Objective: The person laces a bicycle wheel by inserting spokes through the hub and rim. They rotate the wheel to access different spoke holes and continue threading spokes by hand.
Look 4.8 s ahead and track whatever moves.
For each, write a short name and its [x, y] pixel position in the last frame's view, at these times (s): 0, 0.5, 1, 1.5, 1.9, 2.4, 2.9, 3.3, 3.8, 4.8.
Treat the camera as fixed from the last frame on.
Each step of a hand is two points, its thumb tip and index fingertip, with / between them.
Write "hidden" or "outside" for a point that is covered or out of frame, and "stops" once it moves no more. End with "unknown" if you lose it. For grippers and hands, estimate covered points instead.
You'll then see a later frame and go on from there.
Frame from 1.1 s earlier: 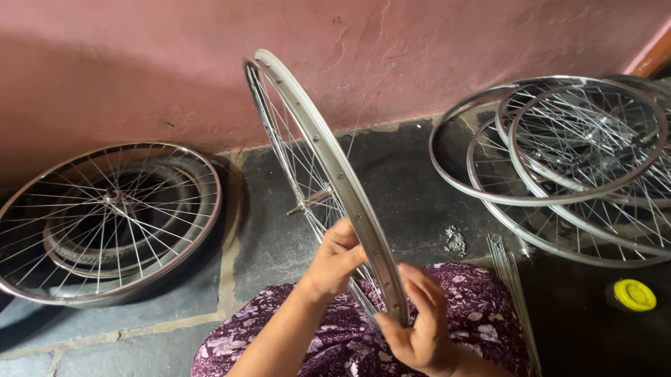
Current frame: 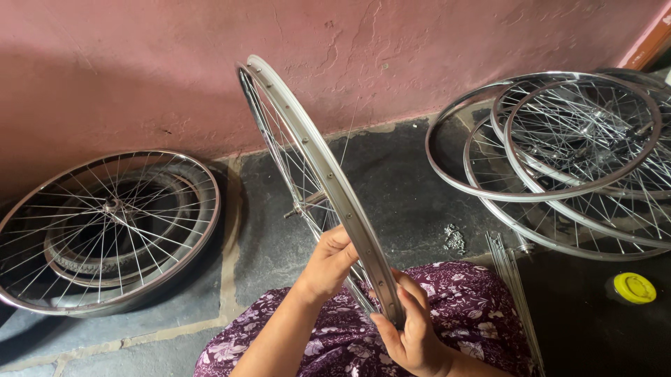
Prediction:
partly laced silver bicycle wheel: [317, 197] [305, 194] [271, 186] [278, 185] [284, 189] [280, 190] [282, 191] [277, 199] [268, 196] [277, 174]
left hand: [364, 245]/[374, 248] [316, 257]/[322, 221] [211, 268]/[202, 237] [224, 275]/[222, 237] [247, 281]/[242, 244] [248, 298]/[242, 263] [270, 323]/[251, 279] [252, 256]/[261, 226] [240, 318]/[236, 291] [237, 252]/[240, 224]
right hand: [376, 316]/[398, 287] [333, 333]/[344, 284] [331, 240]/[323, 228] [313, 189]/[314, 179] [277, 213]/[249, 196] [278, 201]/[277, 196] [279, 202]/[274, 209] [272, 224]/[264, 223] [419, 217]/[418, 210] [416, 211]/[415, 211]

